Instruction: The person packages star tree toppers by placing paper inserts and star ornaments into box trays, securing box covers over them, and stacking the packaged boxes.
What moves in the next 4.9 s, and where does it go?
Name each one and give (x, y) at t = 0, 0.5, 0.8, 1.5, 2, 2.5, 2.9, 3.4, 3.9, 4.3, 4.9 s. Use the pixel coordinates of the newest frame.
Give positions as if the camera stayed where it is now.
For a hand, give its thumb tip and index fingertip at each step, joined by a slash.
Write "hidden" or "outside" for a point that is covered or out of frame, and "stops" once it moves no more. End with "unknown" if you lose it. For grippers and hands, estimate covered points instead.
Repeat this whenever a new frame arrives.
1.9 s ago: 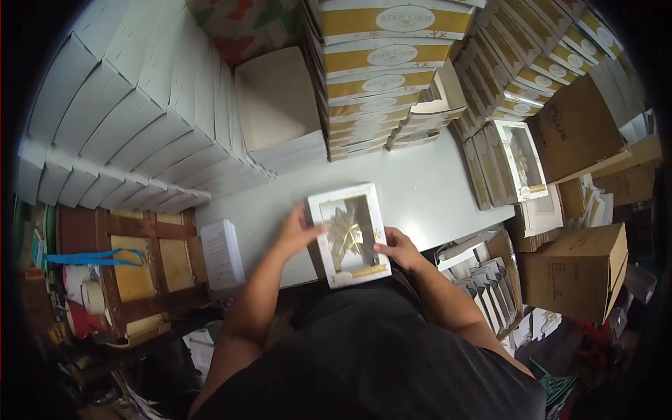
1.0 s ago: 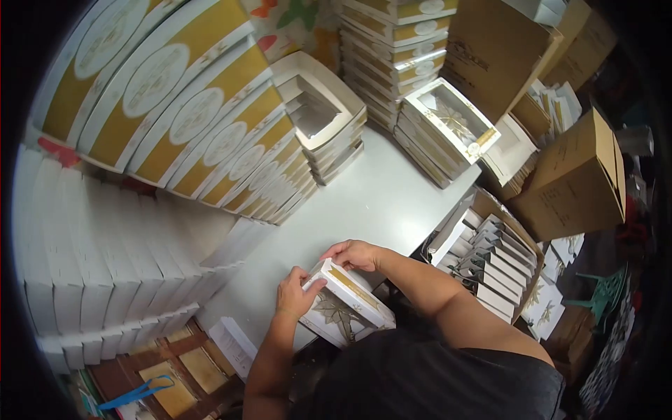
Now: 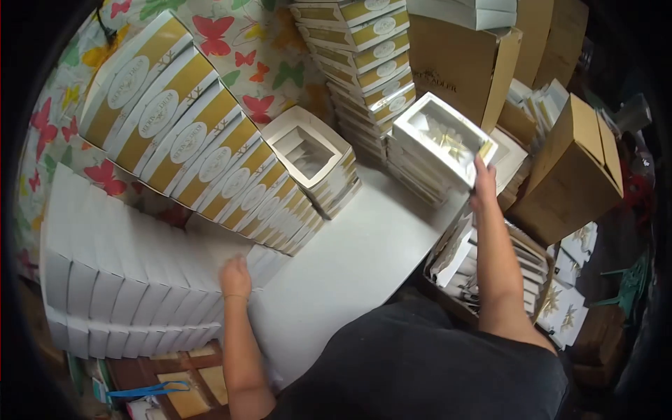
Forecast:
white cardboard box tray: (223, 250) (222, 246) (214, 237) (204, 289) (317, 311) (324, 304) (319, 305) (317, 310) (305, 318) (310, 315) (310, 311)
printed paper sheet: (252, 365) (252, 365) (252, 365) (252, 365) (252, 365) (234, 364) (307, 305) (316, 304) (317, 306) (323, 302) (306, 302)
gold star topper on white card insert: hidden hidden hidden hidden hidden hidden hidden (455, 251) (455, 251) (458, 238) (355, 272)
left hand: (248, 263)/(239, 258) (243, 252)/(242, 258) (242, 256)/(241, 256) (161, 335)/(168, 331) (265, 367)/(257, 366) (251, 363)/(249, 362) (326, 317)/(327, 312) (343, 327)/(319, 308) (343, 326)/(324, 306) (337, 313)/(314, 301) (334, 303)/(357, 275)
right hand: (477, 156)/(480, 161) (469, 140)/(479, 150) (470, 174)/(465, 176) (371, 276)/(372, 274) (337, 312)/(342, 306) (335, 309)/(344, 298) (330, 303)/(342, 299) (367, 305)/(373, 301) (475, 280)/(480, 278) (460, 249)/(460, 253) (369, 289)/(371, 293)

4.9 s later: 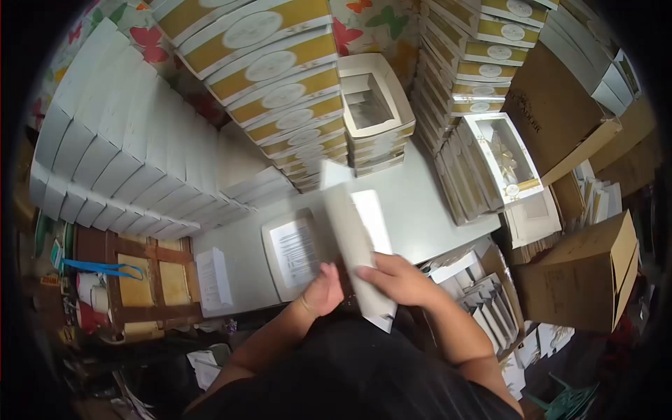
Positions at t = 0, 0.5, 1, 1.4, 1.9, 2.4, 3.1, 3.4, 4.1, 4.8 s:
white cardboard box tray: (293, 253) (293, 253) (312, 268) (304, 272) (295, 266) (295, 282) (312, 265) (322, 266) (324, 271) (318, 278)
gold star topper on white card insert: (357, 244) (303, 246) (298, 245) (294, 248) (291, 259) (298, 279) (314, 264) (317, 268) (319, 273) (314, 267)
left hand: (323, 267)/(357, 249) (275, 261)/(278, 262) (284, 292)/(272, 276) (286, 294)/(272, 272) (277, 302)/(262, 279) (262, 252)/(261, 249) (285, 262)/(276, 244) (308, 269)/(303, 245) (310, 256)/(312, 248) (289, 263)/(294, 255)
right hand: (364, 273)/(363, 276) (320, 298)/(317, 284) (322, 264)/(318, 247) (288, 201)/(315, 197) (289, 223)/(304, 216) (309, 239)/(307, 231) (343, 251)/(351, 235) (345, 244)/(347, 232) (363, 244)/(359, 251) (332, 250)/(335, 239)

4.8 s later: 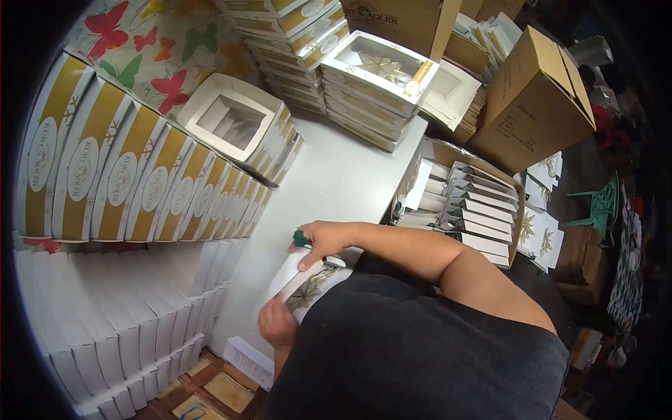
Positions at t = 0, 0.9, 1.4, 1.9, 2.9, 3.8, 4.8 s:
gold star topper on white card insert: (307, 289) (317, 290) (338, 289) (331, 294) (301, 293) (280, 282) (287, 277)
left hand: (284, 305)/(282, 296) (295, 272)/(293, 271) (331, 257)/(326, 247) (330, 266)/(327, 254) (283, 286)/(274, 280) (275, 279)/(272, 276) (273, 273)/(269, 275)
right hand: (305, 266)/(300, 255) (319, 256)/(322, 245) (327, 246)/(331, 254) (326, 263)/(331, 263) (281, 270)/(291, 266) (261, 268)/(267, 260) (266, 274)/(271, 264)

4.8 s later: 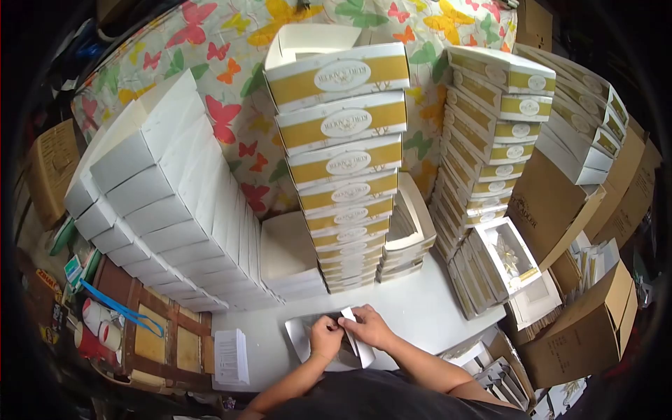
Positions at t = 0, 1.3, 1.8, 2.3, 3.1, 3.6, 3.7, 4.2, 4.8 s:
gold star topper on white card insert: (349, 338) (375, 325) (375, 331) (368, 345) (369, 337) (365, 333) (363, 335) (348, 340) (328, 341)
left hand: (340, 328)/(337, 326) (358, 317)/(356, 314) (372, 315)/(374, 312) (364, 322)/(357, 324) (352, 315)/(351, 313) (358, 307)/(356, 305) (351, 310)/(348, 309) (346, 319)/(339, 317) (368, 368)/(359, 359)
right hand: (343, 324)/(349, 322) (374, 296)/(369, 296) (381, 302)/(382, 304) (371, 315)/(369, 317) (364, 315)/(363, 312) (366, 309)/(366, 308) (362, 310)/(363, 310) (349, 315)/(349, 317) (399, 230)/(401, 220)

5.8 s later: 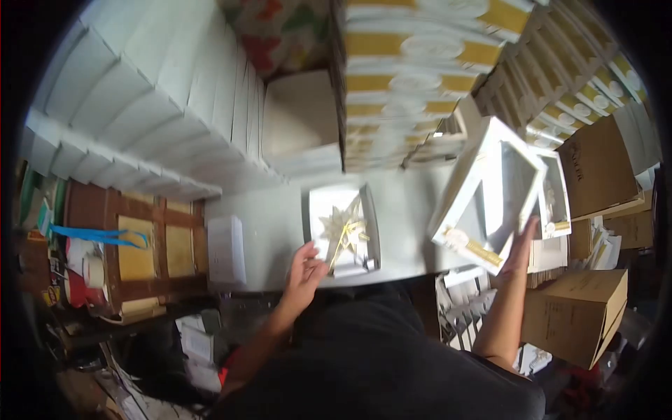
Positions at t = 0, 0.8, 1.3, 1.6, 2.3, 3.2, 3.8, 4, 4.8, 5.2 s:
white cardboard box tray: (343, 230) (343, 230) (380, 281) (384, 284) (516, 283) hidden hidden hidden hidden hidden
gold star topper on white card insert: (343, 228) (343, 228) (356, 277) (359, 278) (458, 248) (566, 188) (566, 188) hidden hidden hidden
white and gold window box lid: (491, 195) (352, 255) (358, 273) (359, 275) (439, 237) (563, 183) stops
white cardboard box tray: (301, 118) (301, 118) (301, 118) (301, 118) (301, 118) (301, 118) (294, 142) (317, 217) (323, 234) (326, 234)
left hand: (326, 269)/(310, 247) (322, 232)/(310, 211) (346, 247)/(336, 234) (351, 240)/(334, 231) (383, 212)/(385, 213) (262, 259)/(248, 243) (302, 206)/(306, 204) (325, 269)/(328, 267) (232, 272)/(228, 269) (234, 268)/(230, 265)
right hand: (525, 215)/(509, 209) (374, 258)/(374, 244) (365, 215)/(356, 220) (367, 225)/(362, 226) (493, 263)/(511, 243) (568, 237)/(559, 233) (376, 262)/(379, 251) (372, 248)/(371, 241) (356, 267)/(357, 260) (360, 266)/(360, 262)

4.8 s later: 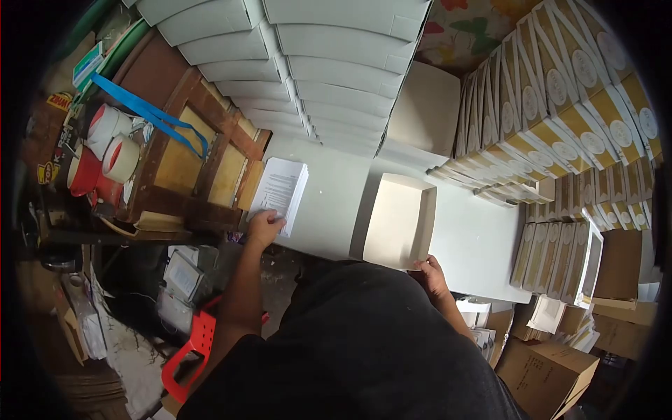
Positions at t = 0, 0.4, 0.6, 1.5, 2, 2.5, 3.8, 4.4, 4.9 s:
printed paper sheet: (277, 195) (280, 191) (280, 192) (411, 204) (397, 227) (401, 225) (396, 223) stops
gold star topper on white card insert: hidden hidden hidden hidden hidden (492, 313) (492, 319) (507, 332) (496, 314)
left hand: (280, 222)/(275, 216) (285, 218)/(280, 212) (287, 229)/(284, 219) (420, 237)/(418, 235) (401, 255)/(400, 249) (390, 262)/(403, 232) (414, 312)/(418, 286) (335, 316)/(322, 299) (179, 237)/(190, 234)
right hand: (418, 264)/(416, 258) (420, 265)/(418, 261) (420, 264)/(418, 261) (420, 264)/(418, 260) (418, 266)/(417, 261) (423, 315)/(425, 316) (486, 293)/(481, 292) (496, 332)/(491, 330) (518, 324)/(513, 323)

